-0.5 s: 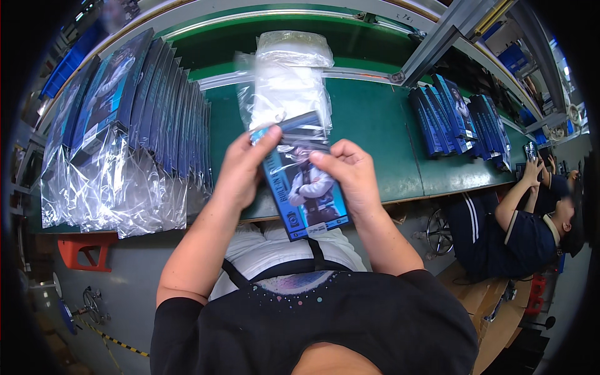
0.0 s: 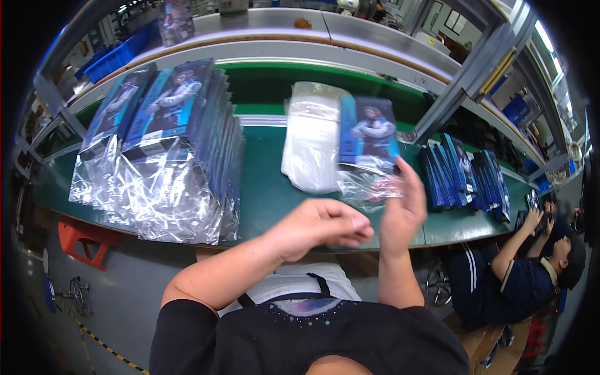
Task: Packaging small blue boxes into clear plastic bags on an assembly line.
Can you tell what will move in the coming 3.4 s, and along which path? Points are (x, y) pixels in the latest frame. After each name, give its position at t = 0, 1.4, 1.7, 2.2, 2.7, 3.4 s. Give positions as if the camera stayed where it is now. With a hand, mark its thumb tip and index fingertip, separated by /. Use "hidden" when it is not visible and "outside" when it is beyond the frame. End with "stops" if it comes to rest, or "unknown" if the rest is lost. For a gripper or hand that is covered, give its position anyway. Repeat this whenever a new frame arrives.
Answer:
blue printed box: (368, 134) (166, 87) (148, 105) (148, 105) hidden hidden
clear plastic bag: (369, 152) (166, 89) (143, 120) (143, 120) hidden hidden
left hand: (354, 213)/(363, 211) (186, 123)/(182, 88) (242, 167)/(264, 127) (267, 162)/(252, 146) (225, 160)/(217, 145) (188, 160)/(180, 144)
right hand: (390, 190)/(399, 164) (405, 182)/(395, 189) (399, 186)/(390, 193) (395, 190)/(386, 195) (445, 203)/(436, 205) (480, 202)/(465, 195)

